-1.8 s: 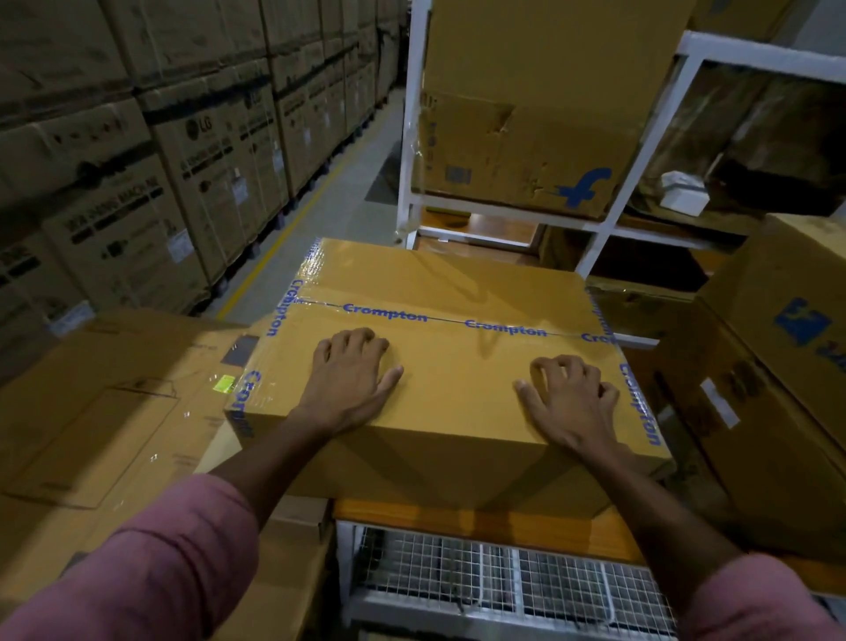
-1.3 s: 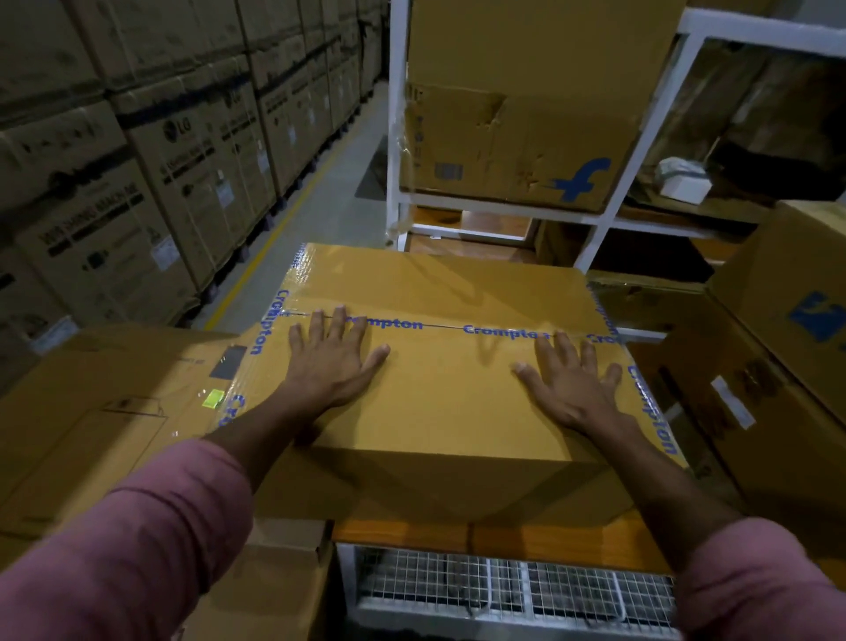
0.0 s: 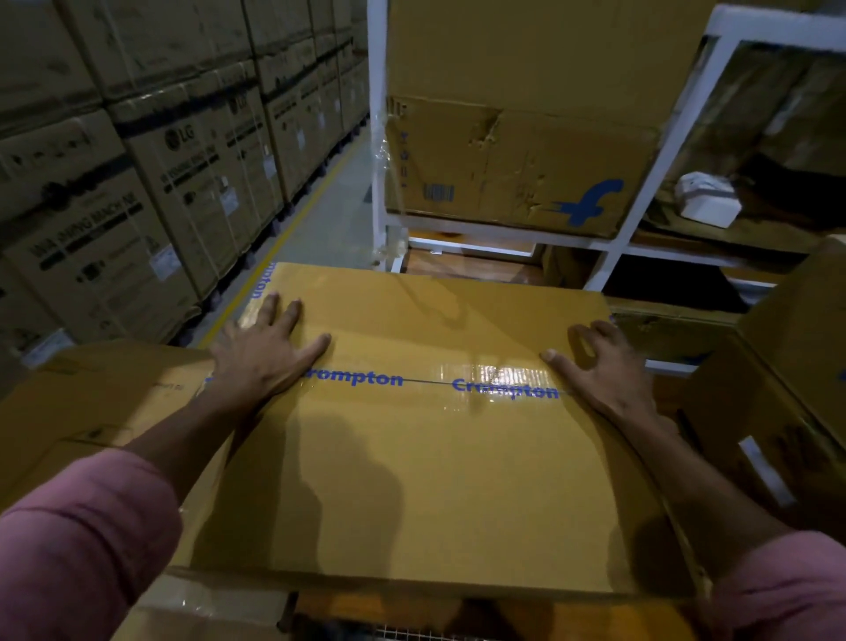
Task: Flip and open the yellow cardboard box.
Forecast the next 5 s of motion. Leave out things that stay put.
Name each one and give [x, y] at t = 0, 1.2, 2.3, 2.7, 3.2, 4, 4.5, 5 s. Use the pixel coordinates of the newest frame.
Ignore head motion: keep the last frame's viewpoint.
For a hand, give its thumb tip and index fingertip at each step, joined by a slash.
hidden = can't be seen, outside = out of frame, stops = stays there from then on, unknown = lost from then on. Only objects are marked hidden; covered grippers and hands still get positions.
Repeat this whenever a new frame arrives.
yellow cardboard box with Crompton tape: [430, 423] [367, 545] [390, 448] [333, 462] [351, 567] [379, 602] [358, 590] [350, 556]
left hand: [327, 336]/[295, 299] [187, 373]/[113, 259] [196, 282]/[172, 217] [86, 329]/[48, 209] [150, 532]/[56, 391] outside/[154, 545] outside/[191, 587] [189, 512]/[163, 431]
right hand: [549, 352]/[573, 330] [634, 440]/[712, 378] [637, 356]/[677, 309] [683, 423]/[746, 342] [607, 588]/[686, 494] outside/[602, 600] outside/[455, 585] [284, 543]/[303, 492]

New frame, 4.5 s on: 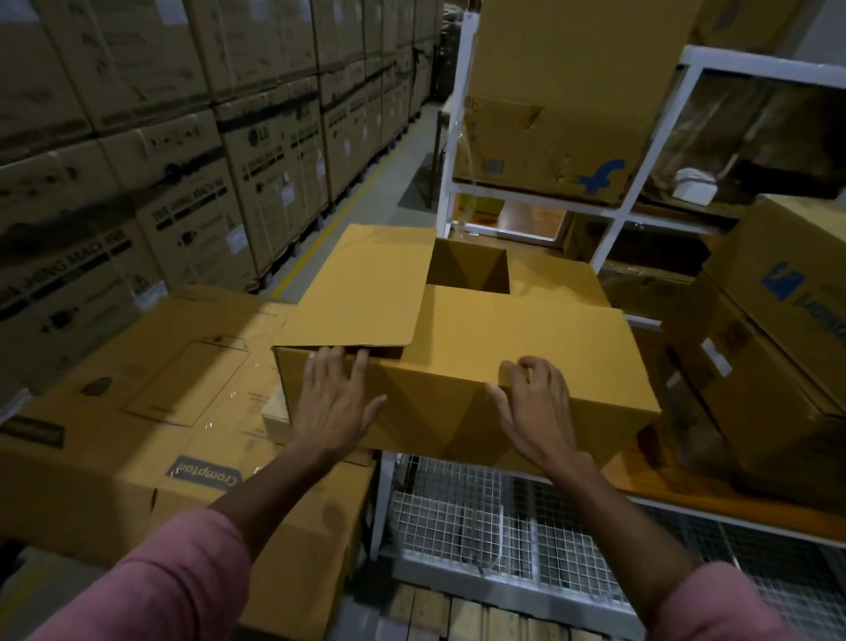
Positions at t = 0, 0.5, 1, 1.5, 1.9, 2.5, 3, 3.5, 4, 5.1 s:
yellow cardboard box with Crompton tape: [460, 346] [469, 351] [481, 360] [495, 362] [465, 355] [456, 370] [435, 349] [429, 368] [416, 370] [432, 367]
left hand: [385, 396]/[359, 353] [367, 305]/[348, 268] [347, 322]/[327, 308] [406, 217]/[385, 231] [421, 295]/[408, 309] [402, 396]/[394, 378] [370, 381]/[365, 372] [454, 370]/[439, 372] [478, 389]/[451, 388] [499, 406]/[486, 395]
right hand: [495, 384]/[507, 374] [409, 339]/[414, 324] [402, 320]/[411, 304] [444, 212]/[456, 235] [465, 306]/[460, 316] [463, 414]/[459, 381] [439, 404]/[446, 390] [483, 360]/[506, 325] [574, 381]/[602, 365] [631, 405]/[632, 383]

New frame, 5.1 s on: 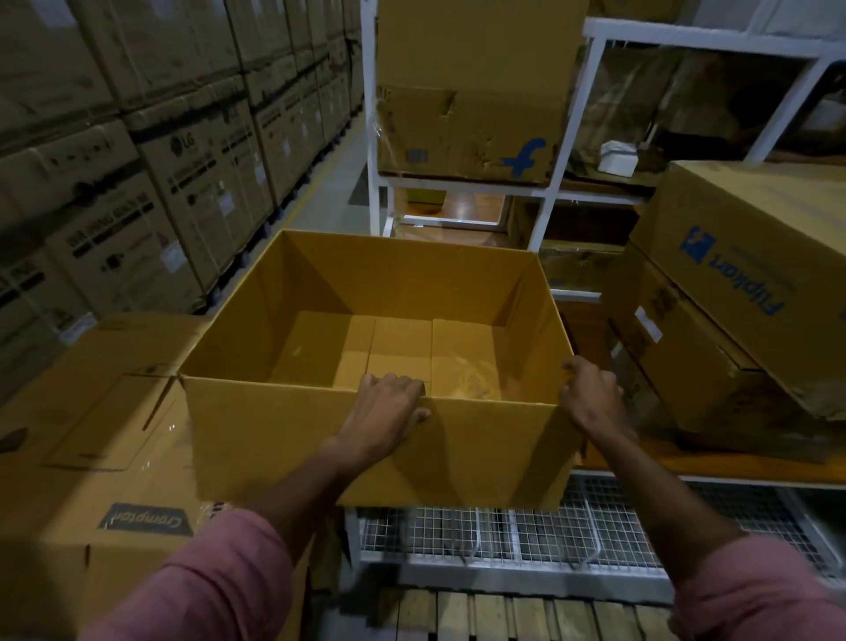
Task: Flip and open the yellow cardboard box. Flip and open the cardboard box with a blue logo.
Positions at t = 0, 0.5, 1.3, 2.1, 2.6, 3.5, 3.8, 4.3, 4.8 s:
yellow cardboard box with Crompton tape: [386, 367] [381, 342] stops
cardboard box with blue Flipkart logo: [753, 271] [753, 271] [753, 271] outside outside outside outside outside outside
left hand: [433, 405]/[421, 395] [473, 384]/[449, 331] [686, 287]/[653, 226] outside/[776, 185] [829, 200]/[747, 181] [803, 202]/outside outside outside outside
right hand: [566, 383]/[566, 361] [525, 378]/[549, 337] [742, 242]/[762, 200] outside outside outside outside outside outside

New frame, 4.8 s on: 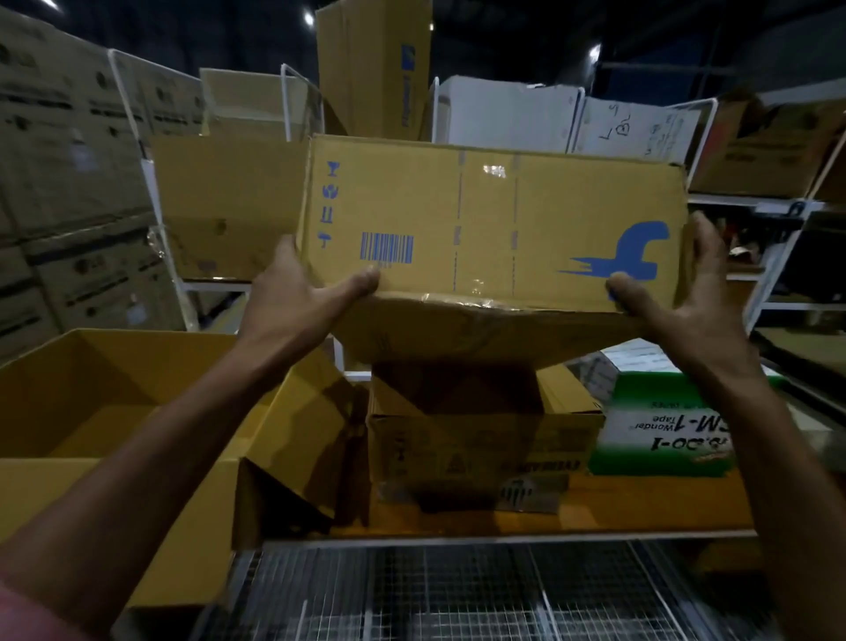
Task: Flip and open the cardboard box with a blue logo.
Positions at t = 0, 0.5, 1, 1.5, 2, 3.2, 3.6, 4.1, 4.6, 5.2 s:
cardboard box with blue Flipkart logo: [492, 244] [499, 308] [508, 353] [524, 352] [483, 346] [467, 334] [477, 335] [475, 332] [468, 337] [475, 337]
left hand: [372, 267]/[325, 240] [388, 363]/[330, 317] [434, 407]/[385, 363] [486, 400]/[486, 392] [389, 325]/[357, 306] [394, 344]/[359, 320] [392, 354]/[374, 330] [505, 318]/[492, 312] [501, 317]/[480, 321] [483, 312]/[472, 319]
right hand: [617, 277]/[695, 209] [571, 370]/[644, 266] [586, 389]/[633, 318] [478, 383]/[502, 350] [539, 383]/[541, 351] [613, 364]/[602, 330] [601, 360]/[603, 329] [517, 321]/[531, 303] [616, 330]/[620, 326] [603, 318]/[603, 307]

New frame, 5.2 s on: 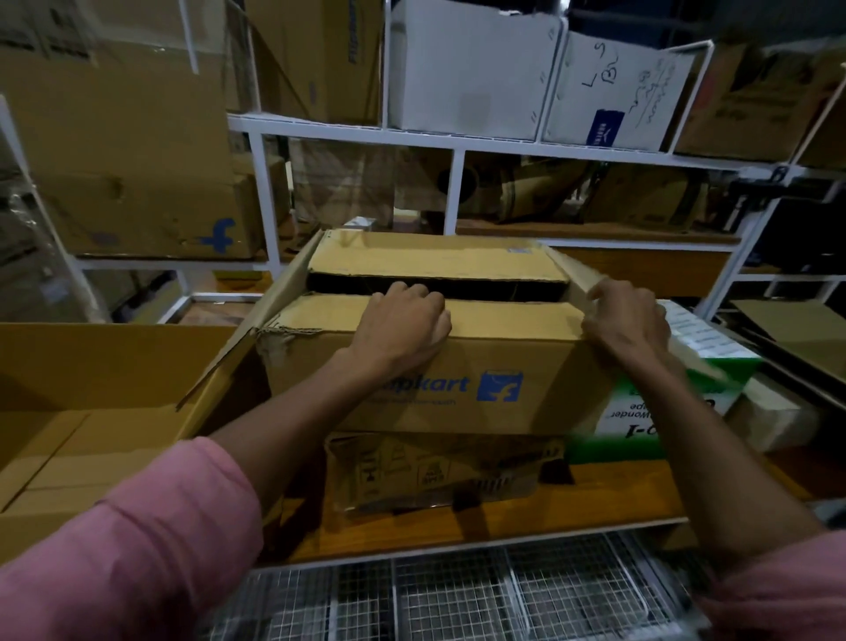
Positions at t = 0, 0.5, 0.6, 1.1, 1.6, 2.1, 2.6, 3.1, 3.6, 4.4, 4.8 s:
cardboard box with blue Flipkart logo: [436, 337] [437, 334] [439, 332] [425, 314] [426, 325] [457, 336] [477, 357] [473, 373] [454, 390] [454, 384] [460, 374]
left hand: [446, 306]/[433, 312] [408, 301]/[392, 313] [411, 302]/[396, 301] [388, 244]/[377, 210] [393, 259]/[380, 257] [413, 172]/[379, 197] [426, 151]/[385, 185] [448, 281]/[431, 297] [423, 412]/[405, 363] [383, 426]/[327, 349] [368, 418]/[332, 342]
right hand: [591, 308]/[590, 294] [445, 304]/[453, 277] [435, 287]/[449, 239] [418, 225]/[438, 205] [429, 251]/[434, 255] [471, 171]/[477, 189] [528, 168]/[524, 191] [513, 269]/[496, 271] [486, 421]/[480, 347] [555, 402]/[607, 348] [563, 404]/[600, 348]

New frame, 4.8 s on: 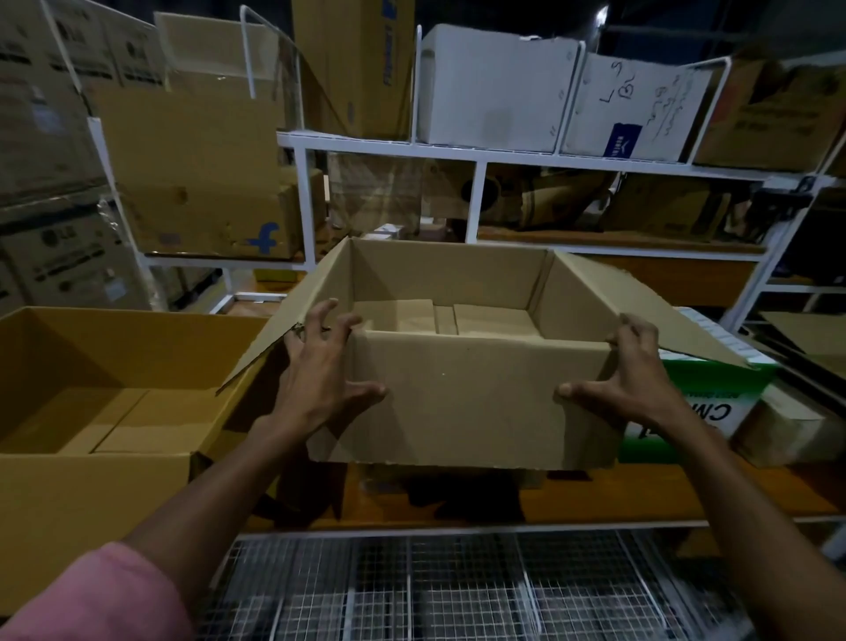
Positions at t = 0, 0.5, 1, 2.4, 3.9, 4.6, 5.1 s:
cardboard box with blue Flipkart logo: [469, 354] [448, 310] [200, 272] [6, 344] outside outside outside
left hand: [387, 388]/[360, 323] [347, 375]/[315, 323] [69, 366]/outside outside outside outside outside
right hand: [562, 385]/[599, 338] [562, 386]/[589, 348] [357, 353]/[377, 314] [96, 372]/[137, 323] outside outside outside

